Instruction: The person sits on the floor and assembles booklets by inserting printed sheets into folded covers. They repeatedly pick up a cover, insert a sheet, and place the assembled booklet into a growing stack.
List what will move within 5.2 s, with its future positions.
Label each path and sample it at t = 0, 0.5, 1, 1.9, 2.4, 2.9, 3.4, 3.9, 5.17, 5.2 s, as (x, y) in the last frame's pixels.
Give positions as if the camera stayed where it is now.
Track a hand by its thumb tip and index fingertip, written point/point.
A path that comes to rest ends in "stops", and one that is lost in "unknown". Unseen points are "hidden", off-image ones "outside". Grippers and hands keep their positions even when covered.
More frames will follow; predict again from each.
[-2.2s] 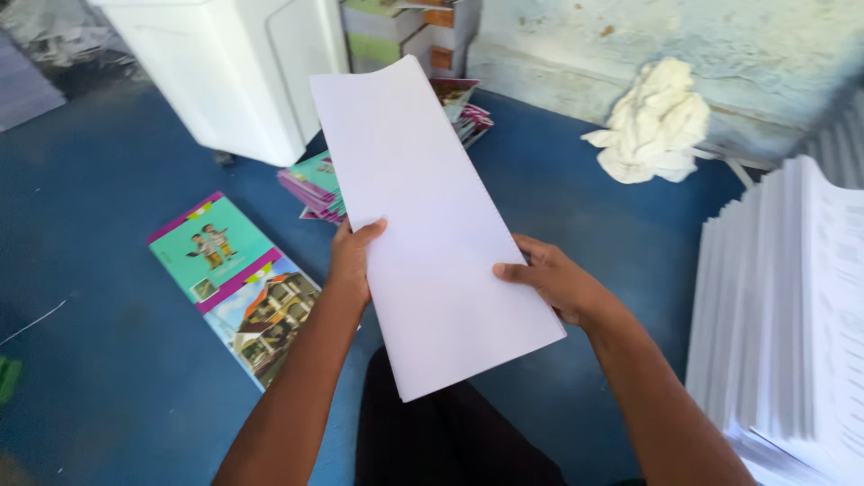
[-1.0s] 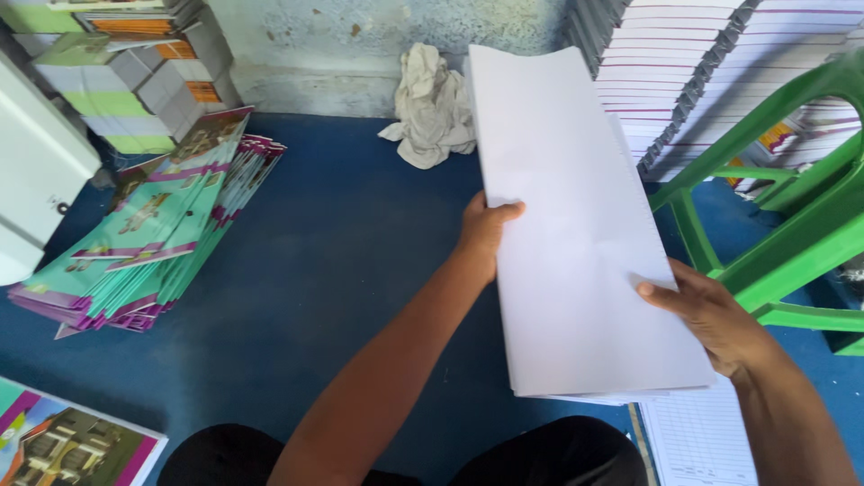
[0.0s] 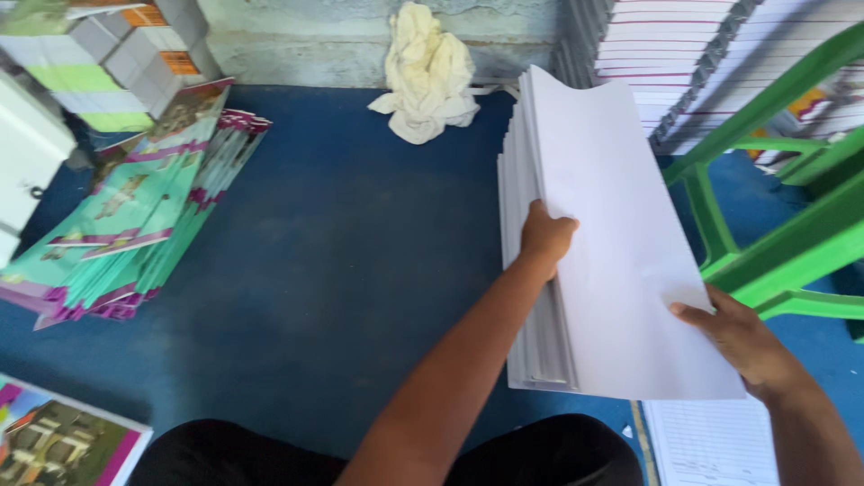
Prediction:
sheaf of white paper sheets: (617, 236) (636, 215) (655, 208) (680, 186) hidden hidden hidden hidden hidden hidden
bundle of teal and purple booklets: (155, 173) (155, 173) (155, 173) (155, 173) (155, 173) (155, 173) (181, 172) (181, 188) stops
single teal and purple booklet: (169, 151) (169, 151) (169, 151) (169, 151) (169, 151) (169, 151) (173, 147) (145, 167) stops
left hand: (575, 222)/(554, 207) (601, 209)/(571, 195) (607, 194)/(565, 181) (363, 217)/(341, 206) (276, 229)/(230, 223) (294, 227)/(240, 203) (269, 229)/(246, 205) (187, 282)/(174, 262) (196, 269)/(139, 247) (198, 270)/(137, 248)
right hand: (669, 308)/(682, 284) (666, 282)/(694, 250) (641, 275)/(646, 265) (577, 222)/(589, 199) (422, 305)/(428, 291) (438, 333)/(442, 329) (447, 335)/(455, 339) (452, 345)/(464, 340) (461, 356)/(474, 343) (462, 356)/(475, 342)

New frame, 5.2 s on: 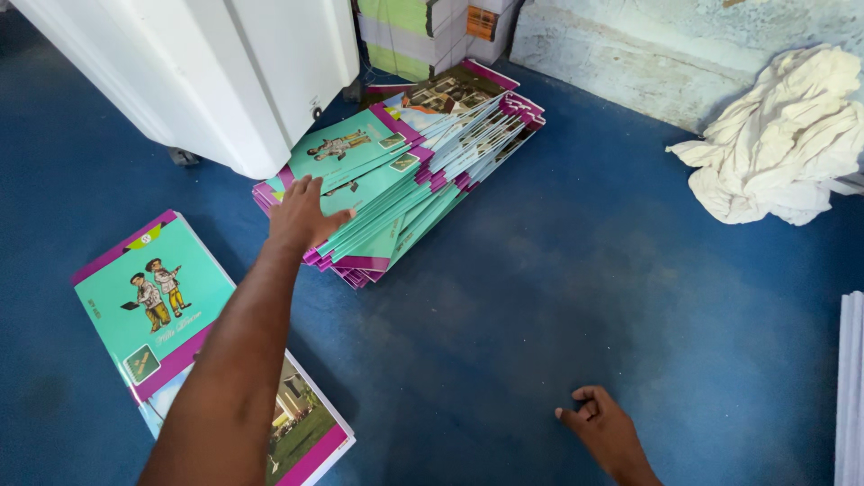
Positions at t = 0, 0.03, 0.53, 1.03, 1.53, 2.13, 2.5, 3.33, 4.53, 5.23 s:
bundle of teal and purple booklets: (391, 146) (391, 145) (392, 148) (397, 150) (396, 149) (398, 147) (404, 148) (486, 232) (511, 237) (523, 234)
single teal and purple booklet: (394, 124) (394, 124) (395, 128) (403, 140) (403, 138) (404, 136) (413, 136) (511, 222) (554, 239) (565, 234)
left hand: (354, 215)/(316, 175) (355, 216)/(313, 175) (368, 202)/(323, 179) (362, 252)/(333, 210) (349, 262)/(355, 191) (347, 230)/(345, 191) (367, 218)/(369, 199) (489, 324)/(486, 315) (481, 325)/(464, 306) (515, 315)/(497, 299)
right hand: (561, 411)/(577, 403) (561, 411)/(577, 403) (564, 428)/(583, 418) (554, 413)/(573, 402) (552, 422)/(571, 407) (554, 425)/(572, 412) (549, 422)/(567, 409) (521, 358)/(530, 355) (541, 351)/(549, 330) (595, 417)/(617, 385)

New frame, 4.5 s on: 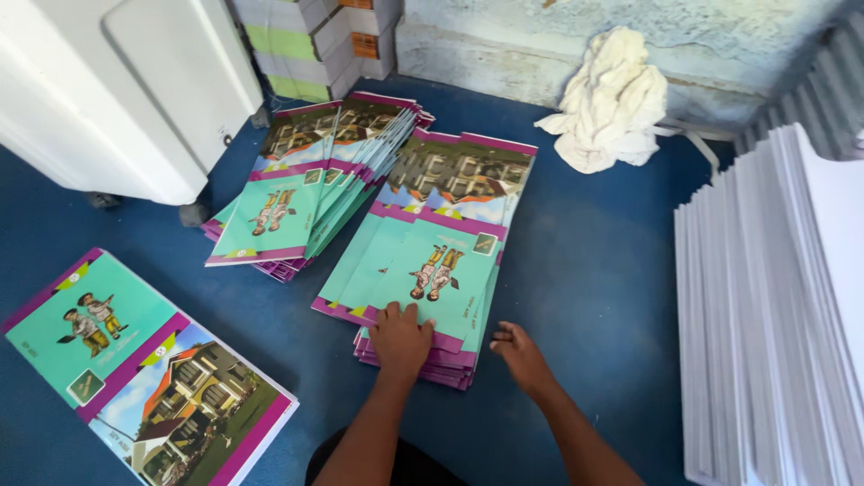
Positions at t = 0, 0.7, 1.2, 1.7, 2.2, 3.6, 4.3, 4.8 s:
single teal and purple booklet: (462, 225) (470, 218) (470, 218) (470, 218) (470, 218) (479, 222) (491, 223) (492, 235)
left hand: (431, 324)/(413, 309) (460, 307)/(441, 296) (476, 314)/(471, 296) (468, 291)/(459, 274) (477, 314)/(475, 296) (472, 334)/(460, 298) (454, 292)/(429, 277) (455, 301)/(459, 299)
right hand: (489, 334)/(494, 315) (549, 385)/(563, 352) (551, 383)/(570, 341) (553, 426)/(573, 350) (532, 395)/(565, 332) (541, 332)/(562, 360) (547, 309)/(537, 305) (546, 335)/(542, 330)

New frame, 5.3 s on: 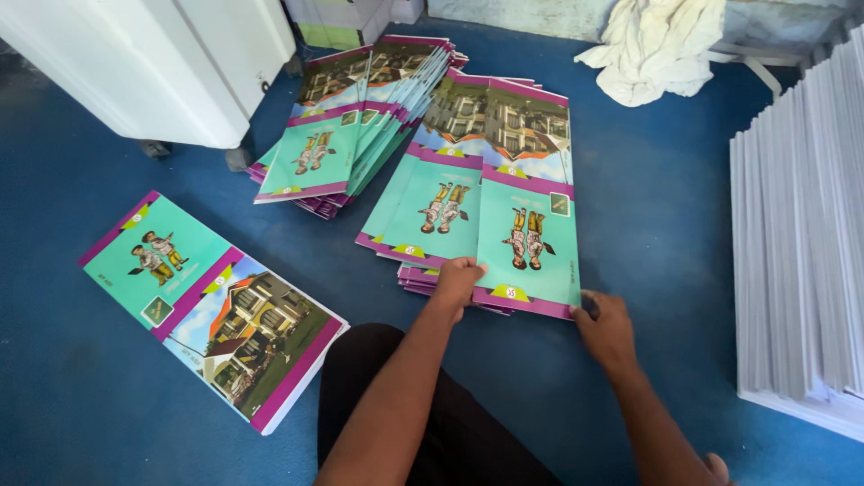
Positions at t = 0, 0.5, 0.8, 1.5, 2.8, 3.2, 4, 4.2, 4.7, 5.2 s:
flat stack of teal and purple covers: (203, 297) (203, 297) (203, 297) (203, 297) (203, 297) (203, 297) (219, 296) (224, 297) (232, 296) (231, 315)
left hand: (489, 262)/(491, 263) (493, 269)/(494, 273) (492, 268)/(495, 268) (473, 258)/(476, 260) (479, 254)/(483, 264) (441, 232)/(446, 233) (254, 351)/(250, 367) (263, 358)/(267, 370) (268, 357)/(271, 366) (249, 387)/(243, 392)
right hand: (570, 306)/(584, 289) (540, 331)/(560, 298) (550, 329)/(561, 298) (542, 321)/(562, 293) (557, 319)/(559, 289) (569, 301)/(569, 269) (350, 303)/(356, 279) (355, 321)/(362, 305) (356, 320)/(361, 304) (353, 347)/(351, 327)

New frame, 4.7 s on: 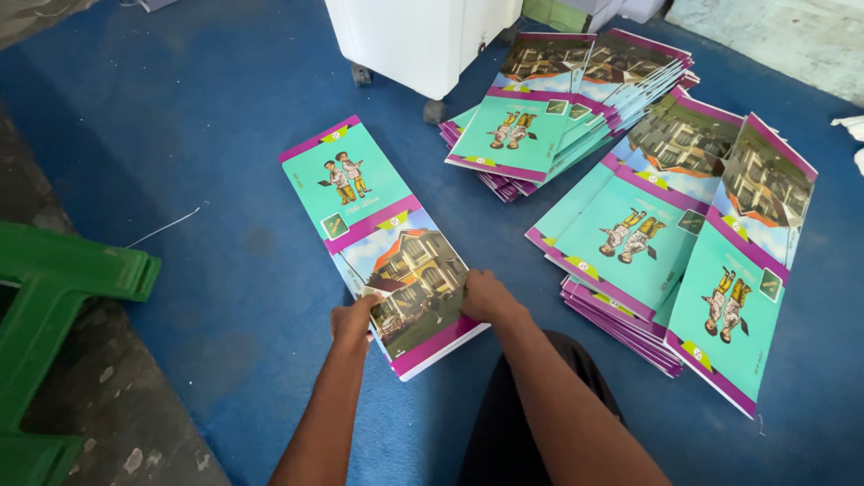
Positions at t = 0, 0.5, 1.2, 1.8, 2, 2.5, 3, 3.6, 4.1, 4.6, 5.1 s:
flat stack of teal and purple covers: (374, 228) (365, 244) (311, 309) (310, 312) (308, 311) (296, 317) (280, 327) (308, 361) (317, 371) (316, 372) (326, 367)
left hand: (377, 294)/(373, 302) (353, 312)/(344, 313) (251, 366)/(244, 344) (218, 363)/(189, 349) (260, 329)/(244, 315) (401, 238)/(390, 197) (416, 237)/(401, 202) (476, 320)/(463, 274) (484, 368)/(470, 312) (180, 420)/(135, 472) (196, 421)/(174, 454)
right hand: (462, 293)/(469, 280) (451, 317)/(453, 297) (459, 317)/(461, 297) (461, 319)/(463, 300) (458, 318)/(460, 300) (457, 338)/(467, 302) (451, 338)/(465, 313) (474, 281)/(485, 271) (451, 300)/(473, 277) (453, 310)/(470, 296) (461, 308)/(479, 295)

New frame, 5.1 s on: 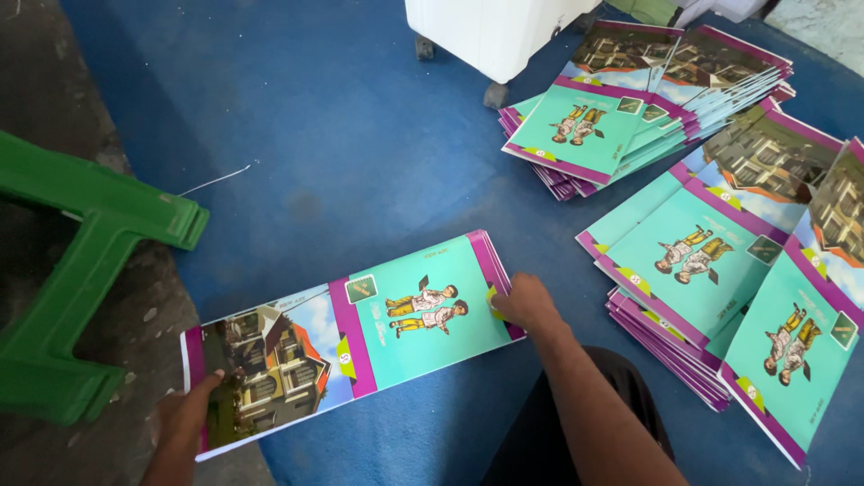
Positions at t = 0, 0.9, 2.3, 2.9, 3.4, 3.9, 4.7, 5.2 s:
flat stack of teal and purple covers: (352, 337) (379, 293) (382, 283) (400, 228) (415, 208) (407, 210) (411, 199) (411, 199)
left hand: (226, 369)/(202, 397) (265, 273)/(233, 288) (373, 323)/(370, 321) (381, 251)/(364, 252) (384, 226)/(360, 224) (378, 240)/(367, 234) (392, 259)/(356, 227) (554, 246)/(541, 245)
right hand: (495, 300)/(514, 289) (523, 303)/(539, 305) (505, 287)/(514, 253) (494, 301)/(521, 273) (474, 314)/(506, 285) (469, 308)/(496, 272) (483, 271)/(505, 244) (669, 313)/(709, 297)

